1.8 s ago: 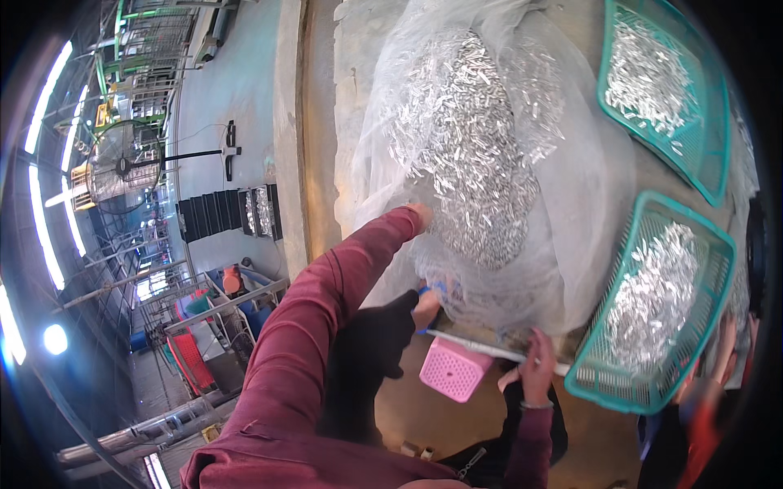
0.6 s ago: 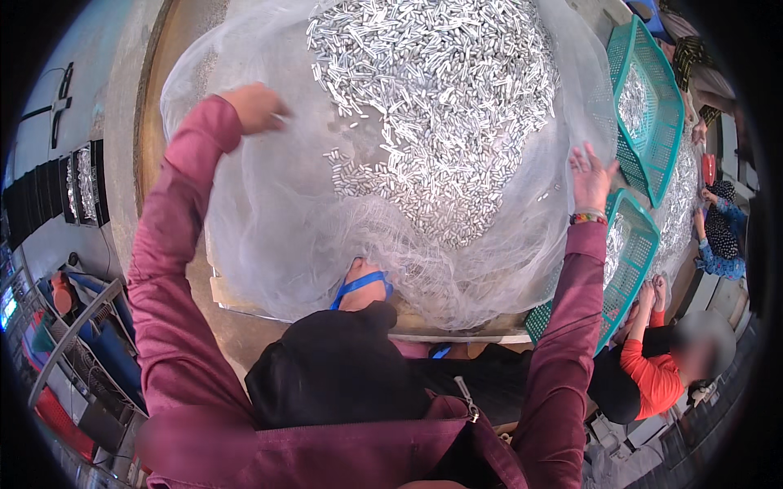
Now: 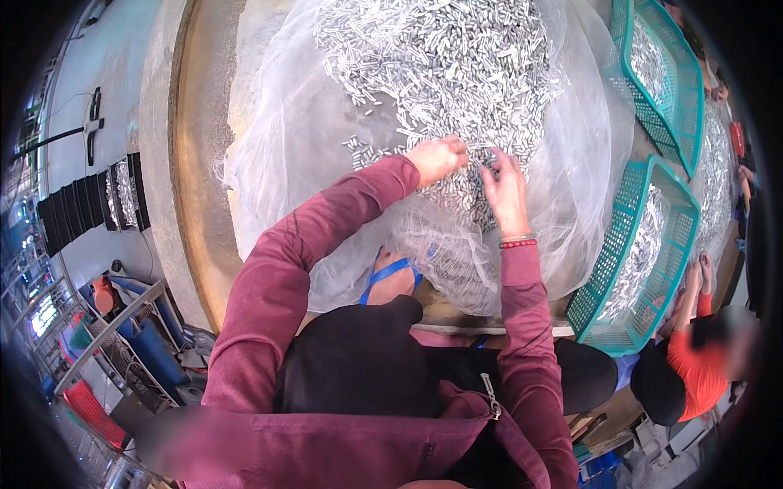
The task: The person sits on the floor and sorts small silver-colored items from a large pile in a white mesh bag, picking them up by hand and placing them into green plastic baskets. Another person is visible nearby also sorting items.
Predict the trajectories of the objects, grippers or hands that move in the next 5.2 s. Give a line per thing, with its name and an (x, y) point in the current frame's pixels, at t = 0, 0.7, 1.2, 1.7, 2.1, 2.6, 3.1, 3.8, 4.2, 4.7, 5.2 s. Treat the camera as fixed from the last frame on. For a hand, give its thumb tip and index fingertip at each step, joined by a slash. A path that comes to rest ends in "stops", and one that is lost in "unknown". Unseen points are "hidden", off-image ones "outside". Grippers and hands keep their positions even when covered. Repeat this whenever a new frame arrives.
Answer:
handful of small silver pieces: hidden (401, 126) (413, 136) (421, 144) (420, 145) (423, 142) (439, 152) (449, 143) (438, 145) (466, 176) (454, 157)
handful of small silver pieces: hidden hidden hidden hidden hidden (487, 191) (467, 160) (493, 176) (524, 166) (521, 170) (504, 152)
left hand: (453, 166)/(463, 161) (398, 103)/(420, 112) (424, 143)/(412, 141) (429, 146)/(422, 143) (423, 149)/(414, 144) (430, 137)/(431, 134) (441, 161)/(438, 156) (455, 153)/(460, 147) (453, 142)/(459, 141) (467, 189)/(462, 179) (468, 151)/(479, 148)
right hand: (488, 169)/(493, 152) (431, 162)/(430, 143) (481, 178)/(488, 151) (491, 177)/(488, 171) (465, 193)/(469, 187) (488, 178)/(488, 178) (460, 164)/(466, 160) (483, 179)/(482, 164) (513, 160)/(516, 160) (508, 157)/(510, 152) (494, 152)/(499, 149)

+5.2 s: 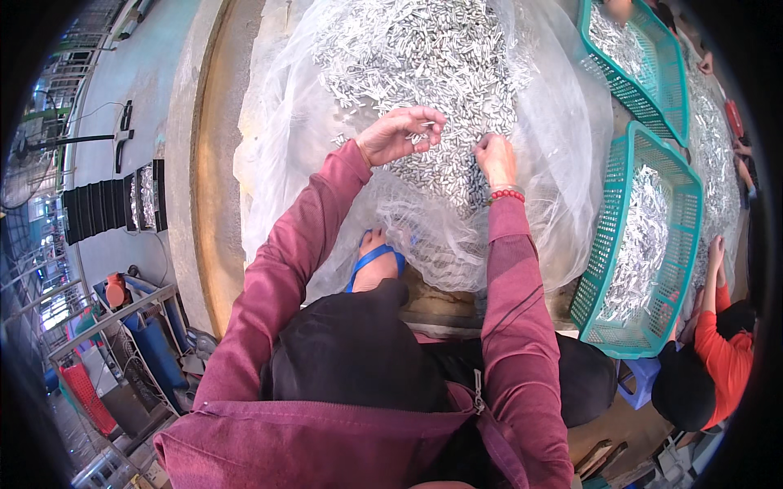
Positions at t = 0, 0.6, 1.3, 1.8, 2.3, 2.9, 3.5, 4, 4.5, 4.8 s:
handful of small silver pieces: (418, 134) (413, 141) (385, 142) (377, 124) (379, 131) (376, 126) (367, 133) (388, 142) (387, 127) (393, 117)
handful of small silver pieces: (486, 147) (497, 150) (470, 142) (489, 151) (470, 134) (471, 137) (485, 143) (483, 133) (460, 145) (483, 135)
left hand: (429, 127)/(443, 126) (424, 150)/(426, 148) (395, 149)/(393, 144) (384, 119)/(390, 118) (384, 125)/(383, 122) (387, 127)/(383, 127) (369, 118)/(375, 120) (395, 145)/(391, 142) (397, 131)/(391, 126) (410, 123)/(403, 125)
right hand: (476, 147)/(481, 145) (492, 131)/(488, 133) (452, 145)/(459, 147) (493, 127)/(485, 135) (461, 137)/(464, 121) (464, 122)/(466, 140) (475, 137)/(476, 135) (471, 135)/(481, 129) (446, 141)/(447, 142) (468, 125)/(467, 128)

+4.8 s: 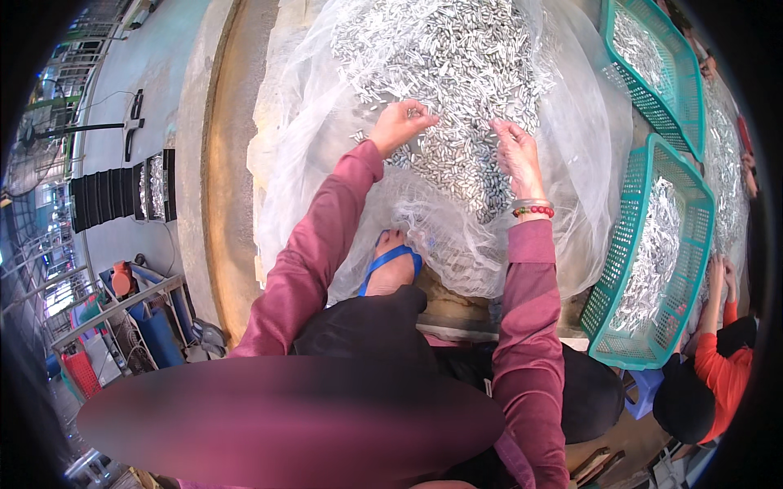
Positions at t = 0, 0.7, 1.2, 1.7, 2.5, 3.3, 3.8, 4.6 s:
handful of small silver pieces: (415, 115) (422, 146) (414, 135) (423, 131) (421, 137) (425, 126) (426, 116) hidden
handful of small silver pieces: (505, 138) (487, 149) (541, 146) (482, 136) (546, 164) (469, 137) (504, 157) (560, 159)
left hand: (432, 122)/(425, 123) (438, 155)/(426, 146) (426, 140)/(419, 133) (431, 142)/(429, 134) (433, 137)/(421, 140) (442, 138)/(438, 133) (435, 122)/(430, 116) (506, 98)/(512, 79)
right hand: (491, 127)/(489, 130) (474, 144)/(478, 147) (541, 126)/(536, 124) (473, 134)/(476, 120) (554, 146)/(553, 157) (465, 133)/(467, 139) (527, 140)/(505, 125) (580, 158)/(570, 134)

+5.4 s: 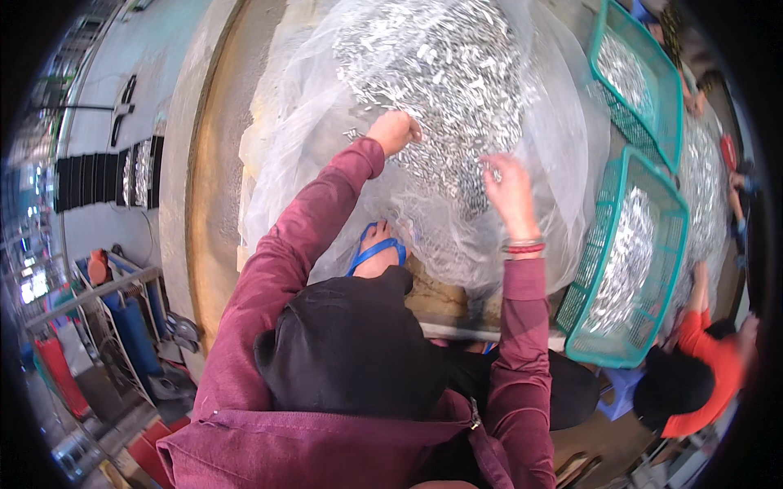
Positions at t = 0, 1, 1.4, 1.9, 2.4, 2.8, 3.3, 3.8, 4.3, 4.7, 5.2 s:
handful of small silver pieces: (494, 175) (502, 123) (501, 114) hidden hidden hidden hidden hidden hidden (517, 141) (509, 138)
few small silver pieces: hidden (441, 131) (446, 128) (368, 119) (368, 166) (375, 163) (444, 105) (452, 97) (440, 123) (454, 115) (462, 128)
left hand: (414, 138)/(420, 134) (449, 141)/(448, 132) (448, 134)/(446, 132) (378, 111)/(382, 115) (377, 173)/(379, 160) (391, 165)/(378, 159) (455, 102)/(448, 106) (462, 98)/(456, 98) (447, 114)/(458, 119) (472, 120)/(457, 114) (480, 136)/(472, 135)
right hand: (498, 173)/(493, 158) (495, 106)/(490, 114) (489, 102)/(485, 112) (421, 167)/(411, 155) (489, 140)/(465, 130) (448, 156)/(438, 154) (463, 157)/(462, 154) (506, 130)/(511, 125) (489, 140)/(488, 151) (518, 125)/(512, 132) (507, 118)/(494, 121)

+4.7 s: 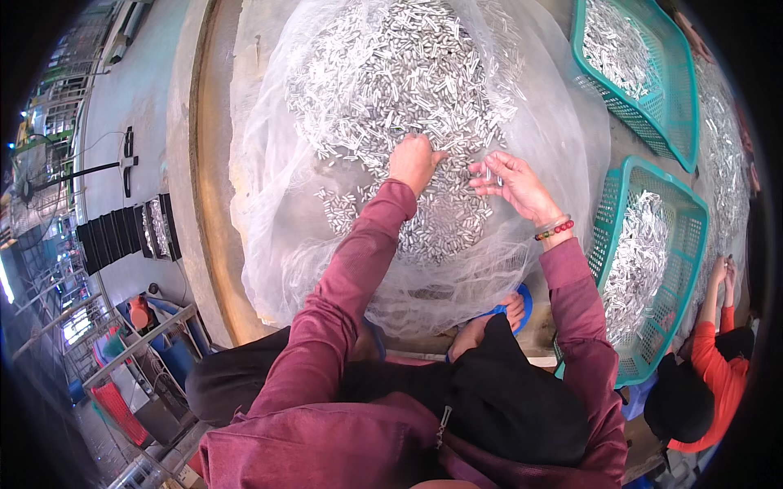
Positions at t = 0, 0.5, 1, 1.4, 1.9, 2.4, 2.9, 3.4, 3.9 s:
handful of small silver pieces: (489, 175) (477, 179) (470, 179) (495, 173) (602, 148) (577, 148) (529, 189) (513, 188) (538, 176)
few small silver pieces: (422, 148) (426, 172) (448, 169) hidden hidden hidden hidden hidden hidden
left hand: (442, 150)/(426, 144) (446, 179)/(438, 176) (456, 170)/(454, 159) (477, 155)/(479, 141) (430, 182)/(423, 181) (435, 167)/(445, 171) (487, 175)/(483, 168) (467, 133)/(445, 125) (465, 186)/(466, 176)
right hand: (489, 155)/(483, 165) (470, 157)/(458, 160) (476, 154)/(460, 156) (494, 131)/(481, 135) (592, 111)/(584, 124) (569, 129)/(563, 130) (529, 156)/(534, 177) (510, 160)/(510, 175) (537, 139)/(542, 163)

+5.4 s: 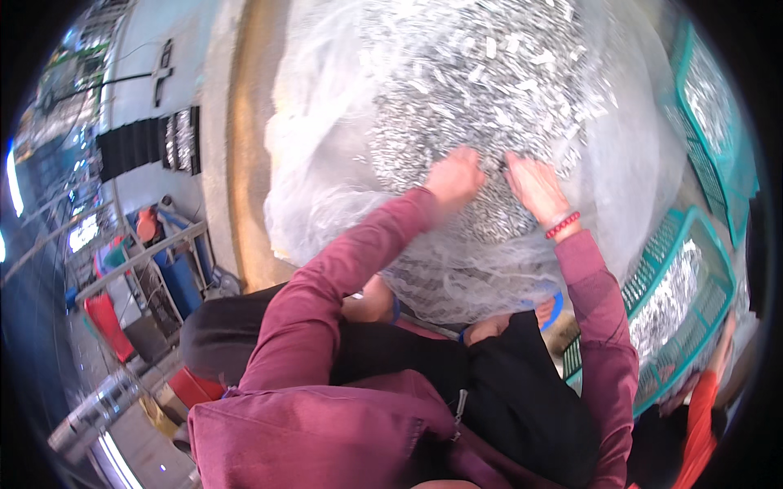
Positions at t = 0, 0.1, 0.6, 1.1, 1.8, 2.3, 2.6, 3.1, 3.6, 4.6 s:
handful of small silver pieces: hidden hidden hidden (544, 159) (600, 169) (550, 168) (561, 169) (572, 159) (540, 158) (539, 144)
small bunch of silver pieces: hidden (462, 144) (470, 136) (496, 185) (476, 167) (481, 150) (492, 138) (503, 153) (456, 116) (460, 103)
left hand: (478, 173)/(470, 166) (467, 145)/(462, 148) (460, 118)/(452, 134) (502, 186)/(502, 182) (481, 183)/(474, 176) (494, 164)/(485, 158) (507, 146)/(505, 145) (509, 161)/(503, 152) (460, 89)/(469, 111) (473, 93)/(475, 100)
right hand: (509, 168)/(514, 164) (517, 165)/(527, 166) (521, 175)/(513, 162) (536, 159)/(536, 158) (597, 136)/(583, 143) (538, 163)/(545, 165) (550, 168)/(550, 171) (559, 132)/(560, 142) (533, 156)/(535, 152) (536, 147)/(536, 144)

